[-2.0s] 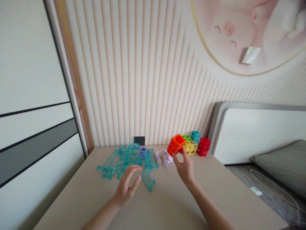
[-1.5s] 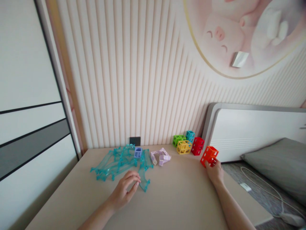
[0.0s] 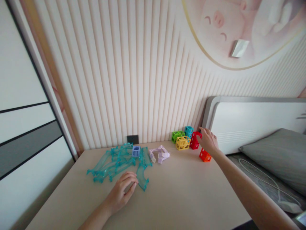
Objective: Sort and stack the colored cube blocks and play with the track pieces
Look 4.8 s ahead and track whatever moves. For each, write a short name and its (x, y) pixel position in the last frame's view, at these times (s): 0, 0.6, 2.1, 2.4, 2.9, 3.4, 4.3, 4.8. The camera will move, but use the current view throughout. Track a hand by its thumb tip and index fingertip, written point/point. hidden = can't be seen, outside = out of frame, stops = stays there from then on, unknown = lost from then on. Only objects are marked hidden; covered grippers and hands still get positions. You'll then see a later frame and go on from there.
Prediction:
periwinkle blue block: (136, 151) (136, 151) (140, 147) (139, 160) (132, 170) (131, 170) (210, 161) (219, 169)
left hand: (135, 184)/(138, 186) (135, 184)/(138, 187) (132, 181)/(135, 183) (131, 178)/(134, 169) (128, 175)/(129, 168) (128, 174)/(129, 168) (132, 176)/(134, 174) (132, 176)/(133, 177)
right hand: (198, 136)/(200, 129) (201, 154)/(208, 152) (138, 150)/(139, 147) (138, 164)/(134, 162) (131, 182)/(127, 171) (134, 177)/(135, 165) (208, 163)/(212, 162) (217, 171)/(220, 166)

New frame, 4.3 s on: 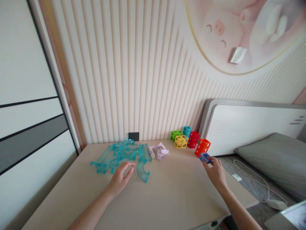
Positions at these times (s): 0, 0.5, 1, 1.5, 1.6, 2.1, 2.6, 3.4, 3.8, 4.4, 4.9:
periwinkle blue block: (205, 158) (213, 166) stops
straight translucent teal track: hidden hidden (123, 158) (123, 158) (123, 158) (123, 161) (126, 159) (123, 154) (133, 165) (135, 165) (136, 168)
left hand: (133, 168)/(135, 167) (133, 167)/(134, 169) (133, 169)/(135, 171) (118, 160)/(121, 157) (116, 160)/(118, 156) (117, 167)/(119, 164) (118, 163)/(121, 161) (116, 157)/(115, 153) (129, 165)/(128, 162) (130, 168)/(128, 156) (131, 170)/(129, 164)
right hand: (204, 160)/(207, 159) (211, 168)/(215, 163) (158, 156)/(154, 152) (144, 164)/(142, 164) (142, 167)/(139, 167) (139, 177)/(133, 177) (143, 164)/(139, 164) (142, 166)/(139, 163) (139, 172)/(136, 161) (140, 170)/(136, 162) (140, 175)/(136, 167)

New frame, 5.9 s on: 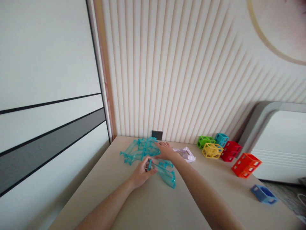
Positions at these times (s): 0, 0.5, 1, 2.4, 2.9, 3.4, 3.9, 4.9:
straight translucent teal track: (162, 170) (162, 169) (161, 169) (157, 163) (157, 163) (157, 162) (160, 167) (164, 171)
straight translucent teal track: (154, 146) (154, 146) (153, 146) (156, 143) (157, 142) (165, 143) (164, 160) (167, 160)
left hand: (157, 169)/(153, 164) (157, 169)/(153, 164) (157, 168)/(153, 163) (152, 161)/(145, 150) (153, 160)/(145, 151) (152, 160)/(147, 149) (156, 167)/(154, 157) (155, 168)/(156, 162)
right hand: (155, 158)/(154, 142) (156, 159)/(155, 141) (158, 156)/(157, 141) (161, 151)/(159, 137) (161, 150)/(161, 136) (165, 152)/(168, 139) (168, 170)/(166, 153) (174, 164)/(170, 157)

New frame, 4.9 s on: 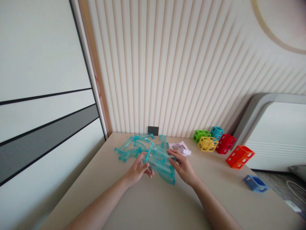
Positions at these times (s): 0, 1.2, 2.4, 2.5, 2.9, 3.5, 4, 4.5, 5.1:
straight translucent teal track: (159, 165) (157, 160) (159, 162) (159, 162) (159, 161) (160, 160) (160, 160) (160, 159) (158, 155)
right hand: (169, 159)/(166, 152) (167, 164)/(163, 156) (167, 167)/(163, 155) (167, 168)/(163, 156) (168, 168)/(162, 157) (169, 164)/(165, 154) (170, 164)/(165, 154) (169, 166)/(165, 153) (173, 159)/(172, 145)

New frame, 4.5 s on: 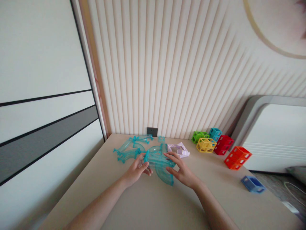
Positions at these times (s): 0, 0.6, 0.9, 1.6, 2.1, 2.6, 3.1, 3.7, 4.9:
straight translucent teal track: (159, 160) (157, 156) (157, 157) (157, 156) (157, 155) (157, 154) (157, 155) (155, 151) (153, 149)
straight translucent teal track: (160, 158) (158, 154) (158, 154) (158, 153) (158, 153) (158, 152) (158, 152) (156, 149) (154, 147)
left hand: (149, 162)/(150, 157) (145, 160)/(148, 154) (145, 159)/(147, 154) (145, 159)/(146, 152) (145, 159)/(145, 151) (144, 159)/(144, 150) (144, 160)/(144, 149) (143, 157)/(143, 152) (141, 155)/(141, 153)
right hand: (167, 167)/(164, 154) (171, 160)/(170, 146) (171, 162)/(170, 146) (168, 164)/(165, 155) (169, 162)/(165, 153) (170, 162)/(166, 152) (169, 162)/(165, 155) (182, 150)/(184, 144) (181, 150)/(182, 148)

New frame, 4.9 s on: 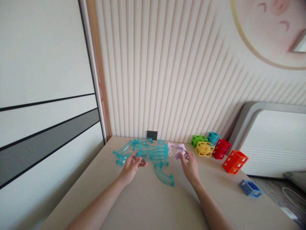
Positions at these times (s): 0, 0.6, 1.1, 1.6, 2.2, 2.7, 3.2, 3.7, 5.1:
lilac and white snake puzzle: (178, 151) (175, 152) (163, 179) (147, 184) (146, 178) stops
straight translucent teal track: (153, 152) (148, 149) (143, 147) (146, 149) (149, 151) (150, 153) (154, 151) (178, 142) (179, 149)
straight translucent teal track: (154, 149) (149, 147) (144, 144) (147, 146) (150, 148) (151, 151) (155, 149) (179, 139) (179, 146)
left hand: (141, 157)/(141, 155) (139, 155)/(138, 150) (134, 151)/(133, 147) (136, 153)/(135, 147) (138, 155)/(137, 149) (139, 155)/(139, 148) (142, 153)/(141, 147) (171, 142)/(169, 139) (174, 152)/(170, 149)
right hand: (180, 153)/(181, 152) (181, 155)/(181, 154) (169, 183)/(167, 178) (153, 188)/(151, 180) (166, 147)/(166, 140) (162, 150)/(160, 145) (165, 151)/(163, 141) (187, 141)/(186, 136) (187, 149)/(186, 142)

